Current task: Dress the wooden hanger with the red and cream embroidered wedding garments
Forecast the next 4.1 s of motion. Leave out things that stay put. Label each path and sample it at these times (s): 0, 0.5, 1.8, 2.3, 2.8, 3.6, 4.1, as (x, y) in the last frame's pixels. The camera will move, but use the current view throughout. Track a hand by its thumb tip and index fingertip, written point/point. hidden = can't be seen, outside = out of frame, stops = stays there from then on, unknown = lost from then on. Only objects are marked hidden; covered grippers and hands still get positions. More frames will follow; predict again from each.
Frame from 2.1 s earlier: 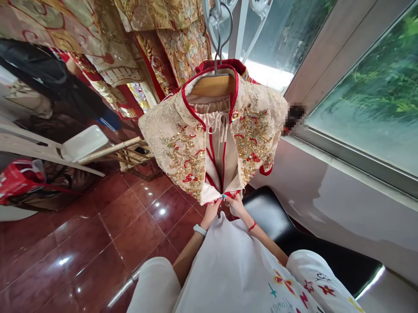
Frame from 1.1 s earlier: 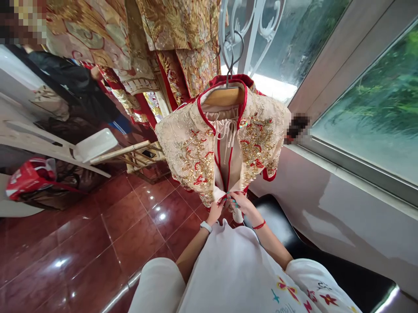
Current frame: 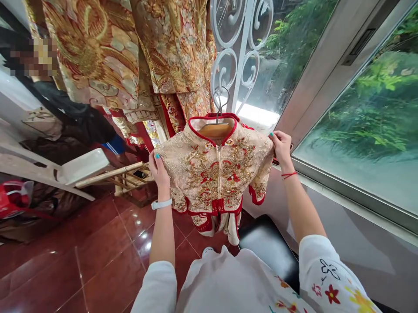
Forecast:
right hand: (268, 132)/(267, 138) (272, 143)/(269, 137) unknown

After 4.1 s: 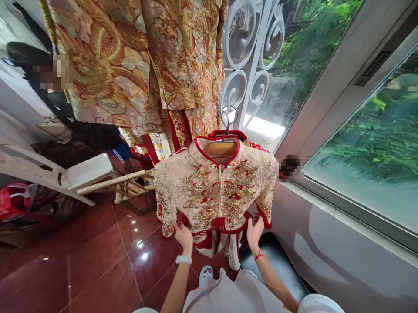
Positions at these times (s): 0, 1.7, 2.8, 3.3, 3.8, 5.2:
cream embroidered jacket: (219, 190) (251, 198) (283, 254) (316, 296) outside outside
cream skirt with red trim: (221, 245) (221, 245) (221, 245) (227, 218) (222, 202) (224, 217)
left hand: (185, 229)/(186, 224) (174, 182)/(163, 168) unknown
right hand: (247, 218)/(247, 215) (254, 222)/(259, 219) (280, 228)/(278, 226) unknown

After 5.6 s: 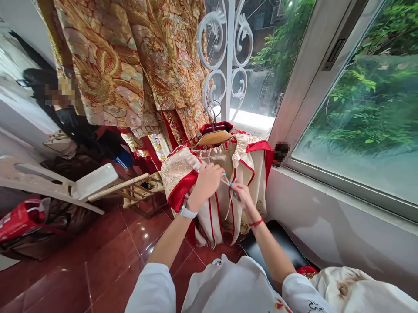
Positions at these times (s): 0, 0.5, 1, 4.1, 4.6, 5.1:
cream skirt with red trim: (219, 198) (216, 194) (218, 191) (311, 268) stops
light wooden hanger: (215, 137) (215, 137) (215, 137) (212, 136) (280, 224) hidden
red embroidered jacket: (224, 128) (224, 128) (224, 128) (224, 128) (224, 128) (218, 168)
left hand: (221, 175)/(222, 178) (195, 168)/(194, 154) (175, 162)/(182, 151) (181, 143)/(181, 142) (243, 188)/(244, 184) (215, 159)/(215, 159)
right hand: (230, 187)/(232, 192) (236, 165)/(244, 150) (256, 147)/(257, 148) unknown

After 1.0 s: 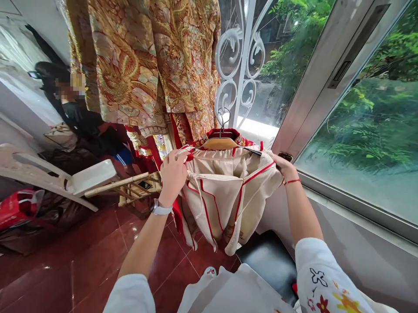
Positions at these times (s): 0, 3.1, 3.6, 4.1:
cream skirt with red trim: (222, 196) (313, 282) stops
light wooden hanger: (220, 143) (220, 141) (280, 234) hidden
red embroidered jacket: (232, 136) (232, 136) (232, 136) (222, 173)
left hand: (181, 164)/(188, 153) (189, 145)/(189, 145) (246, 195)/(247, 190) (219, 164)/(220, 164)

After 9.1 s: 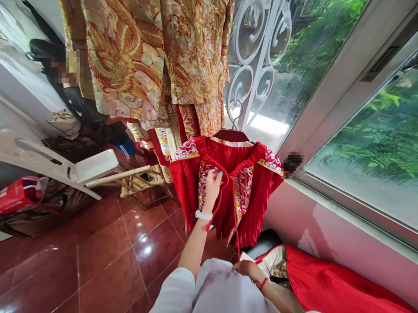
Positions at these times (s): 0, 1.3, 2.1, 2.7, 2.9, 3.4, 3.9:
red embroidered skirt: (225, 187) (224, 181) (226, 195) (218, 246) (214, 251) (237, 259) (242, 259)
left hand: (222, 173)/(220, 172) (218, 185)/(213, 197) (170, 155)/(181, 153) (183, 270)/(194, 255) (188, 257)/(190, 243) (190, 232)/(195, 226) (198, 245)/(195, 234)
right hand: (234, 270)/(227, 269) (225, 208)/(230, 215) (278, 158)/(271, 157) (248, 231)/(241, 233) (240, 240)/(232, 243) (295, 274)/(281, 262) (276, 247)/(274, 228)

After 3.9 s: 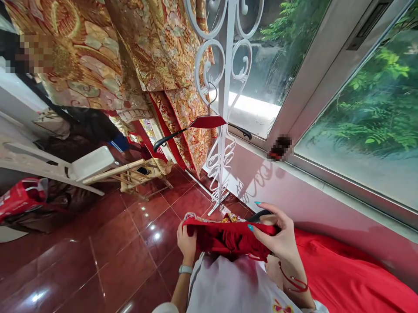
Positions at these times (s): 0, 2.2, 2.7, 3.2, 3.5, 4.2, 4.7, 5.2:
red embroidered skirt: (229, 237) (238, 207) (240, 208) (217, 184) (214, 176) (229, 180) (220, 178) (228, 170)
dark red hanger: (209, 122) (209, 122) (209, 122) (209, 122) (213, 124) (210, 124) (212, 125) (218, 122)
left hand: (193, 229)/(189, 219) (202, 239)/(205, 238) (207, 211)/(210, 199) unknown
right hand: (251, 225)/(250, 208) (256, 174)/(264, 168) (256, 167)/(274, 148) (254, 139)/(254, 134) (261, 142)/(259, 139) (282, 148)/(274, 146) (253, 134)/(239, 132) (285, 100)/(273, 92)

